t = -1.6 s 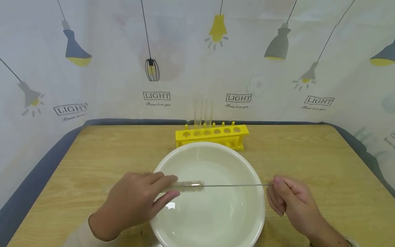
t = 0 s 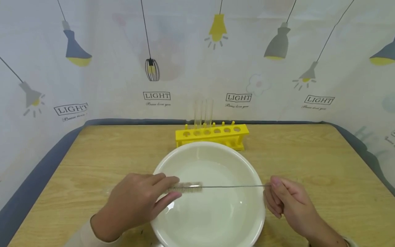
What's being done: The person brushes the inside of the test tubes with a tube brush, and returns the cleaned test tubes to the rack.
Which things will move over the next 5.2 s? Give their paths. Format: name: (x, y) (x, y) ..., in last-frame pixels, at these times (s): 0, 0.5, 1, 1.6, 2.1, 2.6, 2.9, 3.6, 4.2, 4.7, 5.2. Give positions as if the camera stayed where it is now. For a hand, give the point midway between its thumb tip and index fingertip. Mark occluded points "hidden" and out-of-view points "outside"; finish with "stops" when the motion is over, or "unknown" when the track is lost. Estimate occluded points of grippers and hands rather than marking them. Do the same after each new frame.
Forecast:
wire tube brush with tan bristles: (218, 187) (209, 196) (205, 200) (204, 192) (202, 200) (200, 205) (200, 207) (200, 204) (202, 202) stops
clear glass test tube: (154, 189) (160, 195) (163, 198) (170, 190) (179, 198) (181, 202) (182, 203) (182, 203) (183, 201) stops
left hand: (180, 184) (187, 193) (189, 195) (196, 188) (202, 197) (205, 202) (206, 205) (208, 202) (207, 198) (205, 200) (202, 198)
right hand: (273, 188) (264, 196) (260, 202) (260, 198) (258, 202) (251, 208) (251, 210) (253, 208) (252, 206) (255, 206) (256, 204)

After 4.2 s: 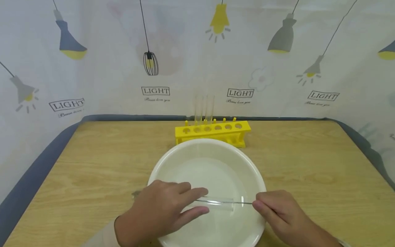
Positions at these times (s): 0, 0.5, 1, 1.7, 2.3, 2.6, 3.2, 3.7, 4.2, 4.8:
wire tube brush with tan bristles: (202, 201) (202, 200) (203, 198) (210, 196) (217, 191) (219, 190) (222, 187) (222, 185) (220, 187) (218, 186)
clear glass test tube: (183, 200) (183, 199) (181, 198) (179, 196) (177, 191) (176, 189) (173, 187) (169, 186) (162, 189) (155, 191)
left hand: (207, 198) (206, 199) (203, 198) (201, 194) (197, 190) (197, 189) (196, 187) (193, 186) (187, 188) (181, 189)
right hand: (254, 205) (257, 206) (258, 204) (262, 199) (274, 193) (276, 189) (281, 186) (281, 184) (278, 184) (276, 184)

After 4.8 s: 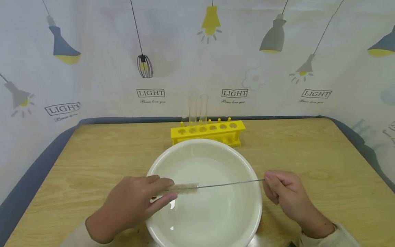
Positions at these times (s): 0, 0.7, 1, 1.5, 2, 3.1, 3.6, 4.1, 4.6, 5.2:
wire tube brush with tan bristles: (214, 185) (216, 183) (216, 182) (218, 182) (223, 180) (230, 177) (232, 177) (234, 176) stops
clear glass test tube: (151, 192) (146, 191) (144, 190) (143, 189) (142, 188) (141, 188) stops
left hand: (176, 189) (171, 187) (170, 186) (169, 185) (167, 184) (165, 184) stops
right hand: (269, 181) (271, 180) (272, 179) (275, 179) (278, 177) (287, 174) (288, 172) (290, 170) (293, 170) (290, 168)

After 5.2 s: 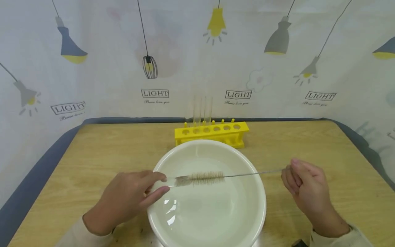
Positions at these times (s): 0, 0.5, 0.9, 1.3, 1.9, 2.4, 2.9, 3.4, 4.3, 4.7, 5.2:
wire tube brush with tan bristles: (239, 175) (244, 170) (244, 167) (241, 172) (238, 175) (237, 176) (236, 179) (234, 181) stops
clear glass test tube: (143, 187) (139, 182) (142, 180) (139, 181) (142, 179) (146, 150) (166, 117) (181, 104) (184, 118) stops
left hand: (168, 182) (163, 178) (162, 175) (164, 174) (160, 172) (157, 144) (170, 115) (185, 102) (188, 117) (189, 123) (199, 120)
right hand: (294, 170) (300, 167) (295, 167) (289, 169) (285, 170) (283, 169) (280, 170) (277, 171) (275, 172) stops

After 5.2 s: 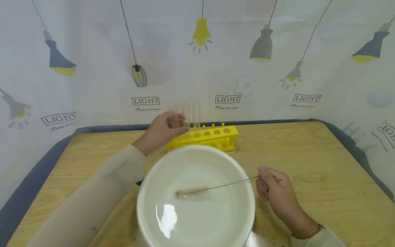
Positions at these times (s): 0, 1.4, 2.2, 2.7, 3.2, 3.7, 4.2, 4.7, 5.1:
wire tube brush with tan bristles: (222, 186) (220, 186) (218, 186) (216, 187) stops
clear glass test tube: (186, 124) (178, 99) (155, 140) (149, 172) (151, 178) (150, 186) (143, 186) stops
left hand: (189, 126) (180, 96) (160, 139) (162, 169) (164, 173) (166, 178) stops
right hand: (261, 176) (260, 175) (258, 177) (256, 179) (256, 179) (255, 180) (256, 179) (253, 179) (251, 178)

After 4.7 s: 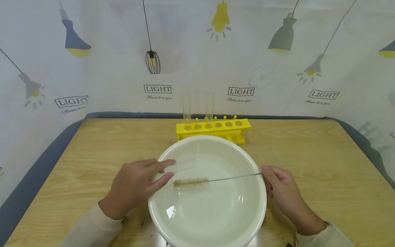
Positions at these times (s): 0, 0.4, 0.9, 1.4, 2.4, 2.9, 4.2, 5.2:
wire tube brush with tan bristles: (223, 179) (224, 177) (223, 177) (226, 177) (248, 162) (252, 158) stops
right hand: (264, 173) (262, 172) (259, 171) (264, 172) (294, 158) (303, 155) (306, 154) (309, 158)

